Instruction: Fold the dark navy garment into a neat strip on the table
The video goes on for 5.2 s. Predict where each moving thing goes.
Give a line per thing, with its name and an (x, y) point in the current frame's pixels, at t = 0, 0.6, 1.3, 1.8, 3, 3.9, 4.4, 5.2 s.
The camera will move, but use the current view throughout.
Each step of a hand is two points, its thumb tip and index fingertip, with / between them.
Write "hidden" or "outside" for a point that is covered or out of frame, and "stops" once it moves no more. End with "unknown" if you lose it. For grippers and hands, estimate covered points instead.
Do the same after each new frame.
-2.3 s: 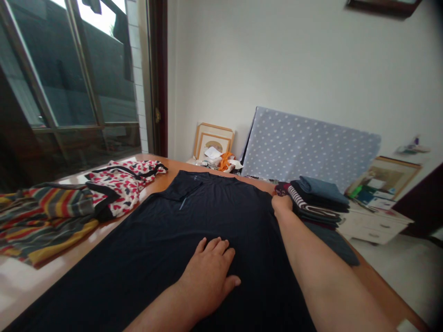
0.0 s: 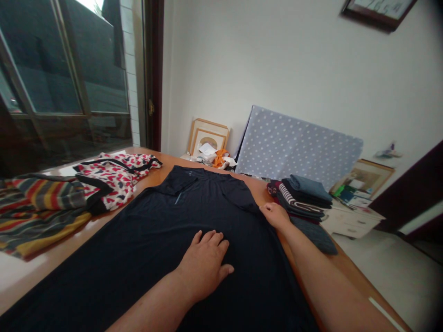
dark navy T-shirt: (198, 226) (197, 223) (194, 226) (201, 232) (190, 250) (181, 288) (185, 288) (188, 271)
left hand: (232, 268)/(231, 245) (233, 269)/(232, 245) (233, 276)/(233, 247) (234, 263)/(227, 248) (218, 240)/(218, 239) (90, 299)/(100, 277) (62, 320)/(78, 277) (71, 312)/(82, 274)
right hand: (260, 208)/(262, 214) (251, 209)/(251, 209) (266, 240)/(262, 233) (313, 311)/(311, 317) outside outside outside outside

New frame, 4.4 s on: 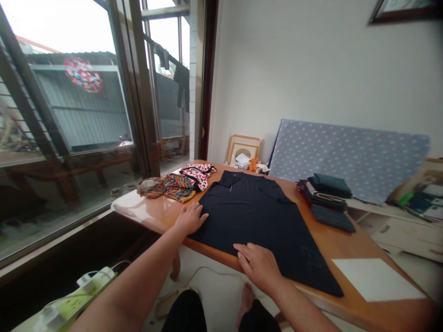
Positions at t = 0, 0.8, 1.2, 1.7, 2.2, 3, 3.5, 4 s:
dark navy T-shirt: (248, 210) (247, 209) (248, 208) (250, 208) (252, 211) (260, 212) (255, 207) (253, 209)
right hand: (242, 255)/(234, 248) (307, 260)/(304, 253) (310, 260)/(307, 253) (309, 260)/(303, 252) (307, 262)/(303, 255) (312, 260)/(306, 255) stops

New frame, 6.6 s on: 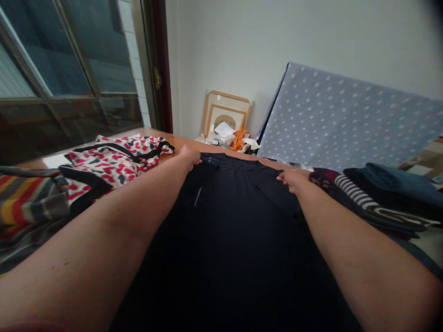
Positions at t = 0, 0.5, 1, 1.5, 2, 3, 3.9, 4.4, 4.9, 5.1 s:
dark navy T-shirt: hidden (231, 234) (235, 308) outside outside hidden hidden hidden outside outside

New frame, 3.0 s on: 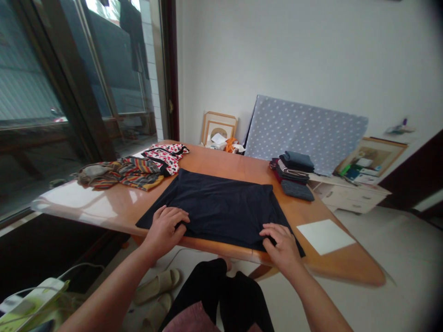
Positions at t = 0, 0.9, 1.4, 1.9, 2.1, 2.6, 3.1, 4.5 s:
left hand: (183, 225)/(189, 224) (155, 199)/(157, 201) (164, 201)/(154, 206) (170, 179)/(170, 181) (188, 175)/(188, 172) (194, 178)/(187, 173) (195, 173)/(192, 172) (197, 177)/(195, 176)
right hand: (268, 241)/(261, 236) (269, 227)/(268, 225) (262, 230)/(263, 225) (261, 230)/(262, 225) (260, 229)/(261, 225) (263, 225)/(261, 223) (268, 222)/(265, 219) (268, 183)/(271, 183)

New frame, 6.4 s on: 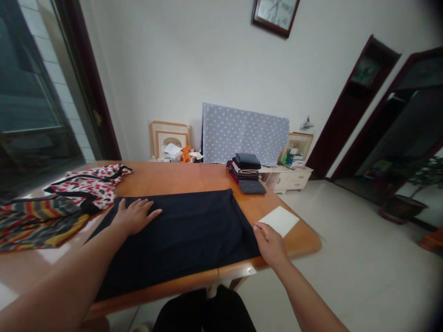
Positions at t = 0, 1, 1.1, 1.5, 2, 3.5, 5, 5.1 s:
dark navy T-shirt: (181, 231) (174, 231) (175, 231) (175, 231) (175, 231) (198, 219) (174, 234) (175, 237)
right hand: (257, 228)/(253, 225) (254, 240)/(252, 236) (250, 241)/(250, 236) (249, 235)/(248, 234) (254, 237)/(250, 233) (248, 240)/(244, 229) (254, 248)/(250, 237) (259, 252)/(256, 239)

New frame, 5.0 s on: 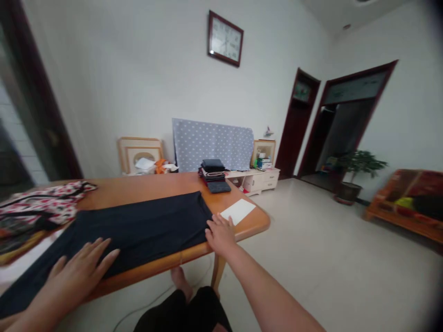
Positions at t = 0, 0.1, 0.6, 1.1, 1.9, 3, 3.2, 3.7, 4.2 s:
dark navy T-shirt: (135, 232) (135, 233) (133, 240) (132, 243) (134, 240) (131, 239) (131, 239) (132, 238) (139, 238)
left hand: (90, 280)/(110, 261) (81, 281)/(98, 261) (55, 307)/(52, 287) (65, 283)/(72, 271) (108, 272)/(113, 267) (119, 273)/(127, 269) (119, 276)/(125, 273) (121, 262)/(124, 264) (104, 266)/(103, 255)
right hand: (207, 231)/(207, 224) (212, 233)/(211, 225) (216, 248)/(218, 236) (216, 239)/(217, 229) (186, 245)/(183, 243) (171, 251)/(168, 255) (170, 254)/(169, 257) (172, 248)/(172, 250) (183, 243)/(183, 235)

